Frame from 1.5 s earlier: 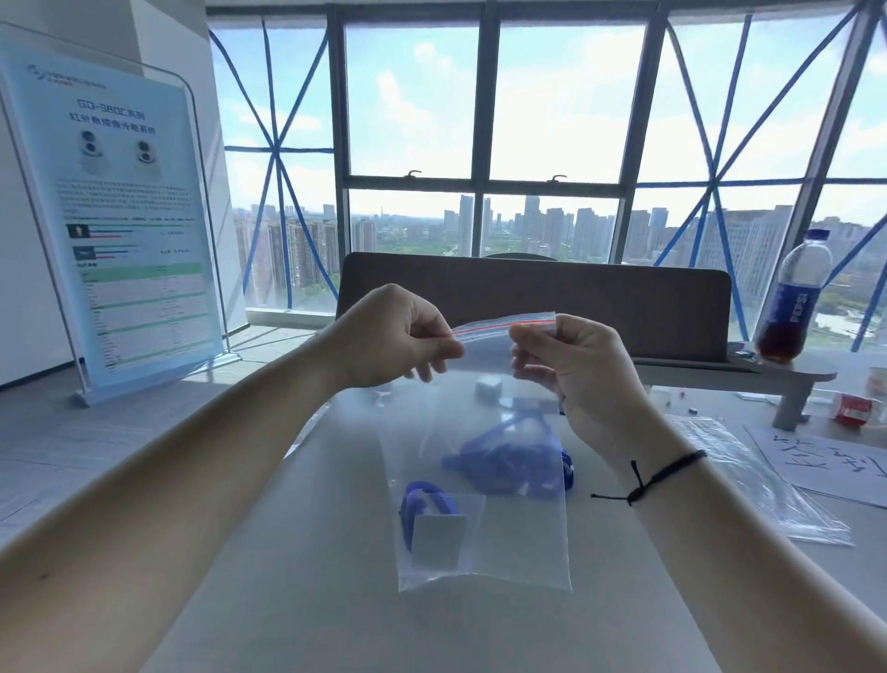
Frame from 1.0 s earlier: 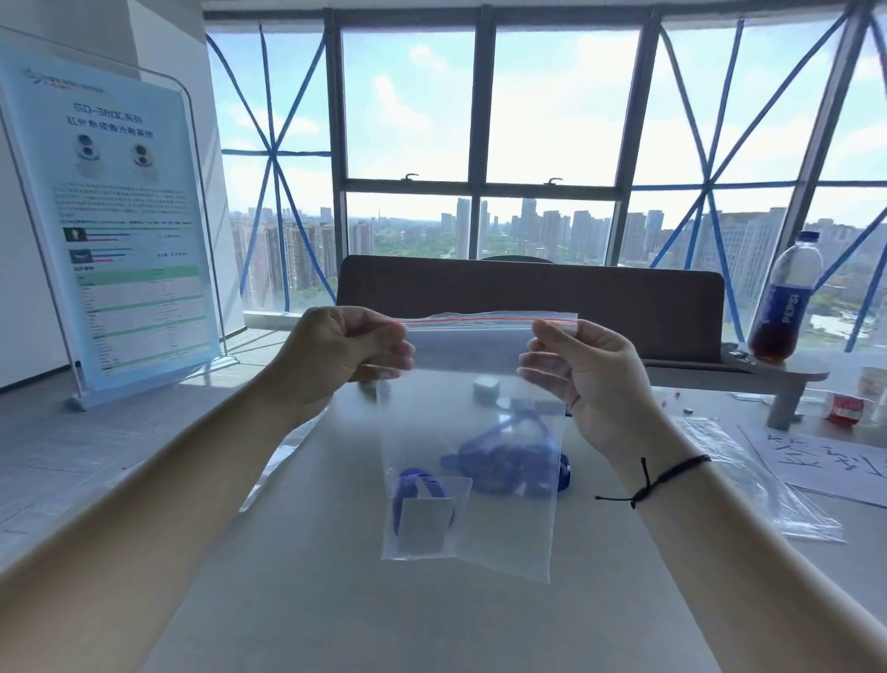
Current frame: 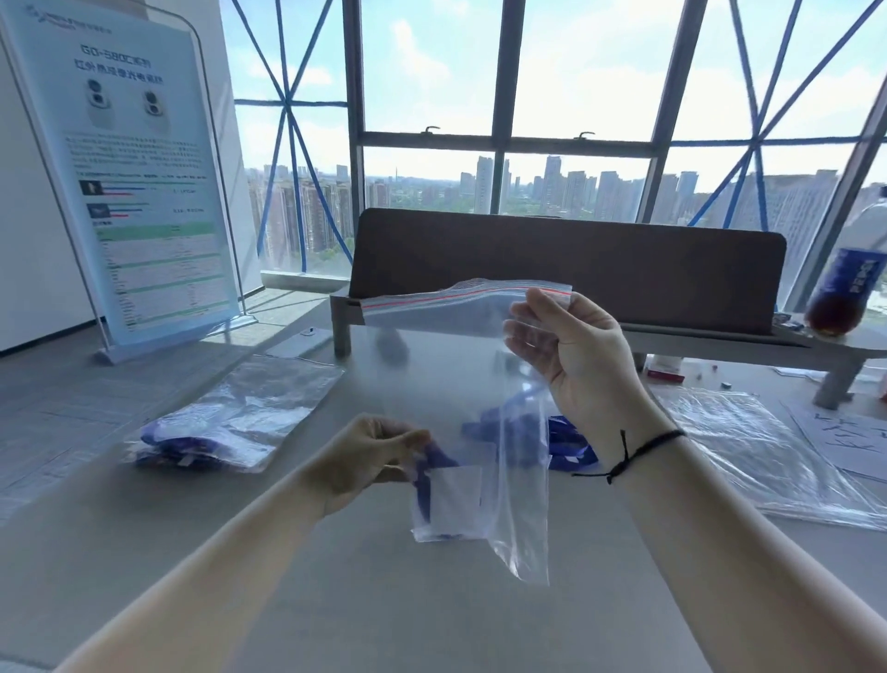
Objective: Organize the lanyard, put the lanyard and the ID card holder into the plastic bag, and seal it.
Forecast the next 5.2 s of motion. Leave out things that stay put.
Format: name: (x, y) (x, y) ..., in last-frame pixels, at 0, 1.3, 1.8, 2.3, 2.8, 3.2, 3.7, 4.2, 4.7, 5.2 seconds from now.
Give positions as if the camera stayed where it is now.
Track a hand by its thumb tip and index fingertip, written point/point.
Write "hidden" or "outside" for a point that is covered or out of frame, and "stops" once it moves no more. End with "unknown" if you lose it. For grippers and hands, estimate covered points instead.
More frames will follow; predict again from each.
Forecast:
clear zip bag packed with lanyard and card holder: (464, 416) (286, 414) (261, 416) (254, 407) (253, 400) (242, 411) stops
blue lanyard: hidden hidden hidden hidden hidden hidden (536, 435) (536, 435) (534, 425) (518, 418)
left hand: (433, 431)/(440, 454) (197, 400)/(207, 395) (180, 409)/(173, 403) (165, 403)/(170, 395) (161, 411)/(171, 419) (289, 418)/(291, 422) (456, 474)/(461, 462) (481, 447)/(473, 417) (473, 422)/(474, 421) (476, 402)/(467, 390)
right hand: (526, 298)/(529, 304) (366, 341)/(368, 343) (324, 341)/(319, 350) (188, 409)/(203, 396) (192, 440)/(202, 413) (292, 445)/(295, 413) (485, 481)/(491, 452) (492, 480)/(491, 456) (489, 475)/(503, 424) (511, 456)/(544, 442)

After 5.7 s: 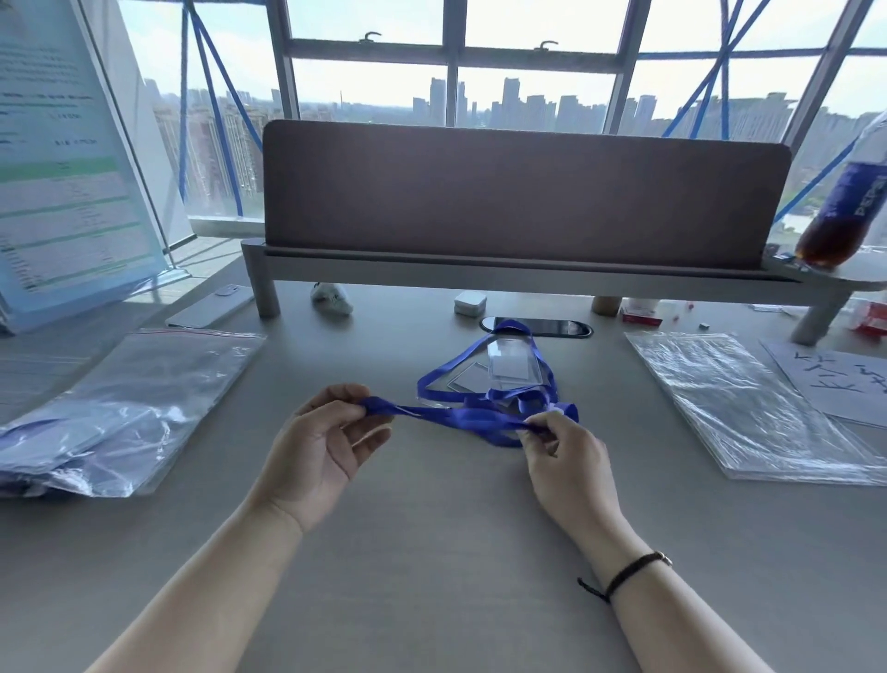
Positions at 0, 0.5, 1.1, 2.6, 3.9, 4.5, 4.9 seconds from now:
blue lanyard: (471, 418) (469, 461) (450, 531) (392, 458) (470, 565) (473, 551) (464, 553)
left hand: (371, 413)/(366, 397) (408, 464)/(420, 411) (464, 508)/(477, 433) (394, 417)/(406, 397) (452, 501)/(484, 483) (468, 557)/(480, 510) (458, 560)/(468, 534)
right hand: (524, 430)/(519, 429) (505, 439)/(498, 427) (468, 500)/(429, 484) (414, 517)/(400, 493) (487, 364)/(506, 377) (495, 361)/(521, 356) (508, 366)/(529, 351)

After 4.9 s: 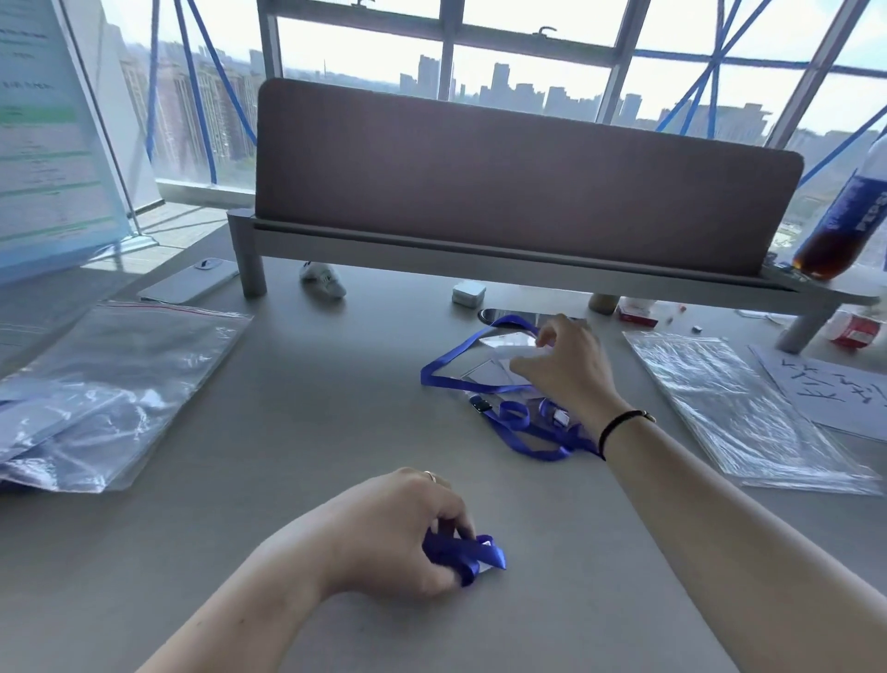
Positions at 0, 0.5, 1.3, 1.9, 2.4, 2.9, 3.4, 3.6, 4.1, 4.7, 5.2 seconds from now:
blue lanyard: (464, 554) (437, 540) (409, 557) stops
clear ID card holder with white card: (516, 343) (520, 544) (524, 574) stops
clear zip bag with red seal line: (737, 408) (737, 408) (737, 408) (744, 403) (745, 434) (628, 395) (548, 431) (567, 456) (560, 448) (515, 412) (485, 429)
left hand: (471, 569)/(479, 540) (449, 592)/(475, 512) (654, 485)/(655, 456) (739, 457)/(715, 426) (720, 382)/(732, 411) (573, 331)/(586, 333) (475, 468)/(480, 433) (469, 485)/(466, 449) (470, 496)/(459, 453) (437, 449)/(445, 454) (424, 480)/(443, 453)
right hand: (516, 362)/(538, 348) (497, 582)/(519, 529) (699, 445)/(705, 446) (744, 443)/(731, 448) (727, 428)/(722, 435) (672, 462)/(677, 475) (606, 440)/(599, 431) (478, 445)/(487, 440) (463, 452)/(470, 436) (490, 456)/(481, 428) (520, 426)/(514, 421)

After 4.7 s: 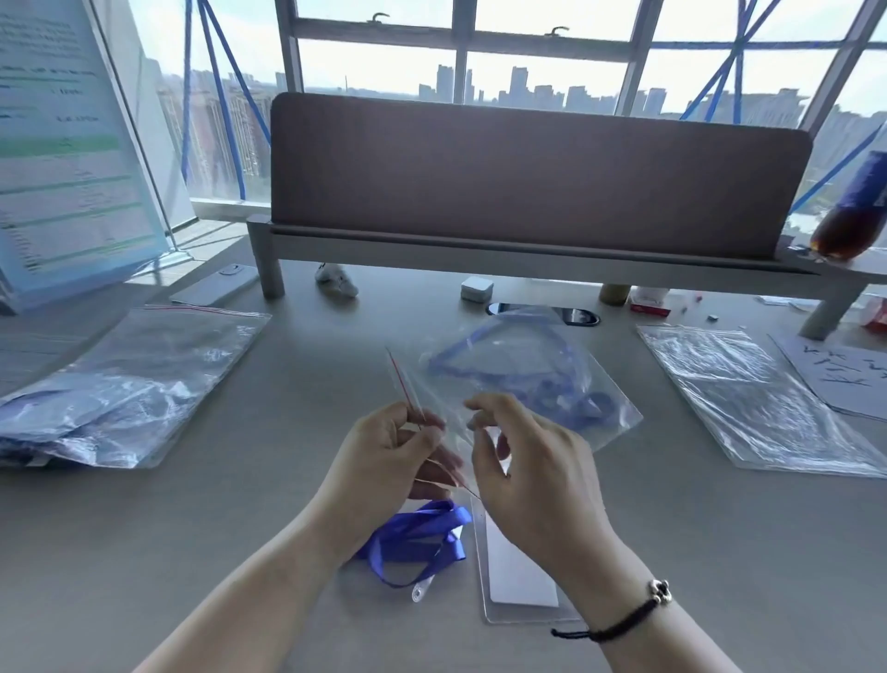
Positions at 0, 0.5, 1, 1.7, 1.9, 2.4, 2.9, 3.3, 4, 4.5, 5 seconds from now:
blue lanyard: (414, 541) (414, 541) (414, 541) (422, 526) (423, 520) (438, 489) (488, 404) (521, 432) (515, 417) stops
clear ID card holder with white card: (521, 562) (521, 562) (521, 562) (521, 562) (521, 562) (521, 562) (521, 562) (521, 562) (438, 496) (376, 519) (481, 473)
clear zip bag with red seal line: (513, 395) (486, 412) (500, 412) (497, 423) (493, 427) (504, 426) (525, 413) (543, 407) (534, 414) (525, 415) (534, 411)
left hand: (434, 428)/(442, 433) (422, 458)/(439, 431) (426, 459)/(452, 431) (445, 565)/(425, 505) (441, 587)/(407, 548) (442, 518)/(444, 521) (501, 436)/(517, 421) (530, 421)/(541, 414) (475, 538)/(434, 495) (412, 531)/(377, 494) (456, 435)/(491, 436)
right hand: (482, 432)/(472, 405) (512, 405)/(505, 400) (565, 379)/(551, 372) (542, 388)/(533, 381) (539, 394)/(528, 387) (536, 396)/(526, 392) (524, 397)/(517, 393) (577, 382)/(568, 383) (567, 389)/(555, 389) (548, 394)/(541, 390) (542, 392)/(536, 393)

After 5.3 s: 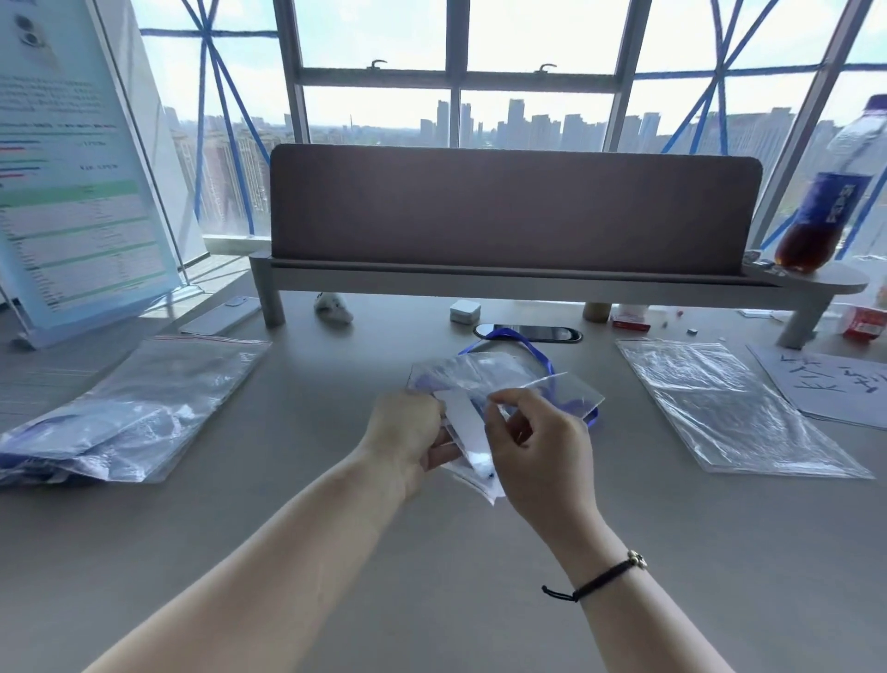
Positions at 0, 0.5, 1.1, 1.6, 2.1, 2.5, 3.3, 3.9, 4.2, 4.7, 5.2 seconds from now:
blue lanyard: (487, 435) (483, 446) (442, 459) (403, 512) (337, 511) (407, 526) (340, 469) (325, 485) (356, 491) (312, 459) (152, 463)
clear ID card holder with white card: (468, 432) (485, 430) (441, 441) (389, 498) (364, 555) (434, 571) (335, 499) (324, 517) (353, 521) (314, 480) (119, 435)
clear zip bag with red seal line: (496, 413) (498, 423) (468, 424) (406, 449) (400, 391) (463, 398) (418, 368) (407, 360) (419, 370) (325, 355) (225, 370)
left hand: (441, 419)/(467, 404) (466, 419)/(462, 437) (410, 446)/(413, 452) (392, 371)/(396, 387) (407, 208)/(403, 214) (386, 257)/(372, 270) (297, 169)/(310, 211) (289, 142)/(285, 194) (266, 165)/(264, 211) (259, 415)/(294, 388) (95, 374)/(97, 386)
right hand: (491, 409)/(488, 408) (502, 403)/(499, 400) (447, 433)/(449, 430) (382, 433)/(393, 409) (449, 189)/(465, 206) (496, 171)/(512, 195) (523, 217)/(528, 239) (526, 221)/(535, 243) (517, 209)/(513, 221) (320, 188)/(316, 192) (278, 247)/(284, 250)

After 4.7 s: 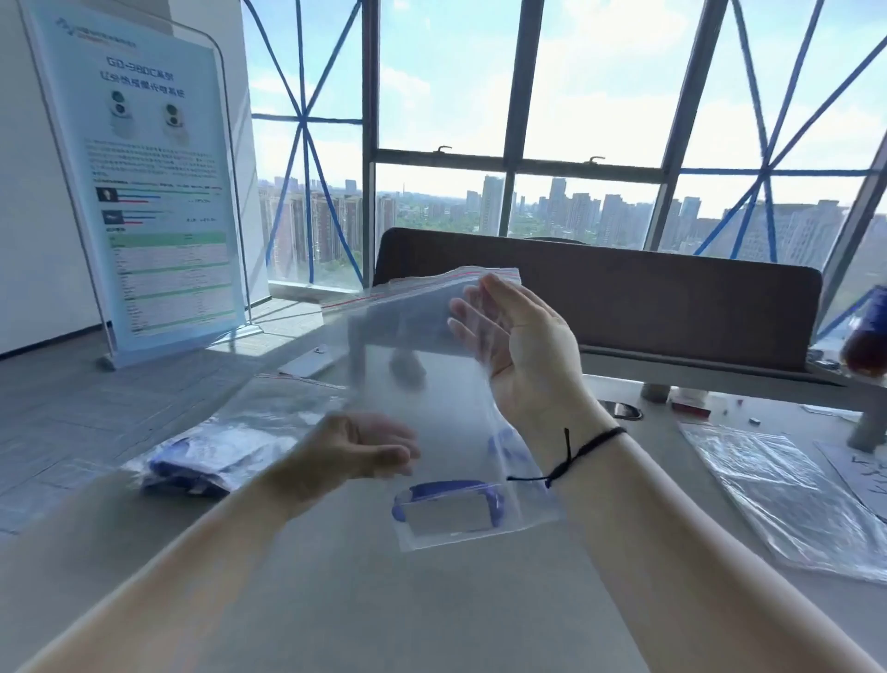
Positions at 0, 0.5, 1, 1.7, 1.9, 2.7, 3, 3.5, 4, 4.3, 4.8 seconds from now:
blue lanyard: (446, 497) (282, 486) (242, 466) hidden hidden hidden hidden hidden hidden hidden hidden
clear ID card holder with white card: (449, 515) (260, 458) (219, 447) (213, 467) (221, 445) (221, 445) (221, 445) hidden hidden hidden hidden
clear zip bag with red seal line: (443, 409) (336, 411) (275, 433) (267, 437) stops
blue lanyard: (598, 490) (598, 490) (598, 490) (598, 490) (598, 490) (598, 490) (601, 499) (563, 499) (576, 493) (570, 542) (523, 489)
left hand: (413, 454)/(415, 435) (247, 404)/(247, 415) (195, 404)/(173, 397) (203, 432)/(184, 440) (193, 409)/(182, 412) (497, 483)/(505, 474) (521, 493)/(531, 469) (492, 454)/(501, 467) (503, 474)/(514, 454) (612, 561)/(596, 499) (514, 448)/(513, 481)
right hand: (476, 285)/(474, 288) (401, 315)/(403, 317) (335, 350)/(336, 360) (207, 457)/(211, 434) (228, 447)/(244, 422) (540, 499)/(541, 478) (544, 498)/(531, 492) (539, 491)/(542, 501) (603, 439)/(600, 468) (597, 437)/(594, 463) (581, 460)/(591, 480)

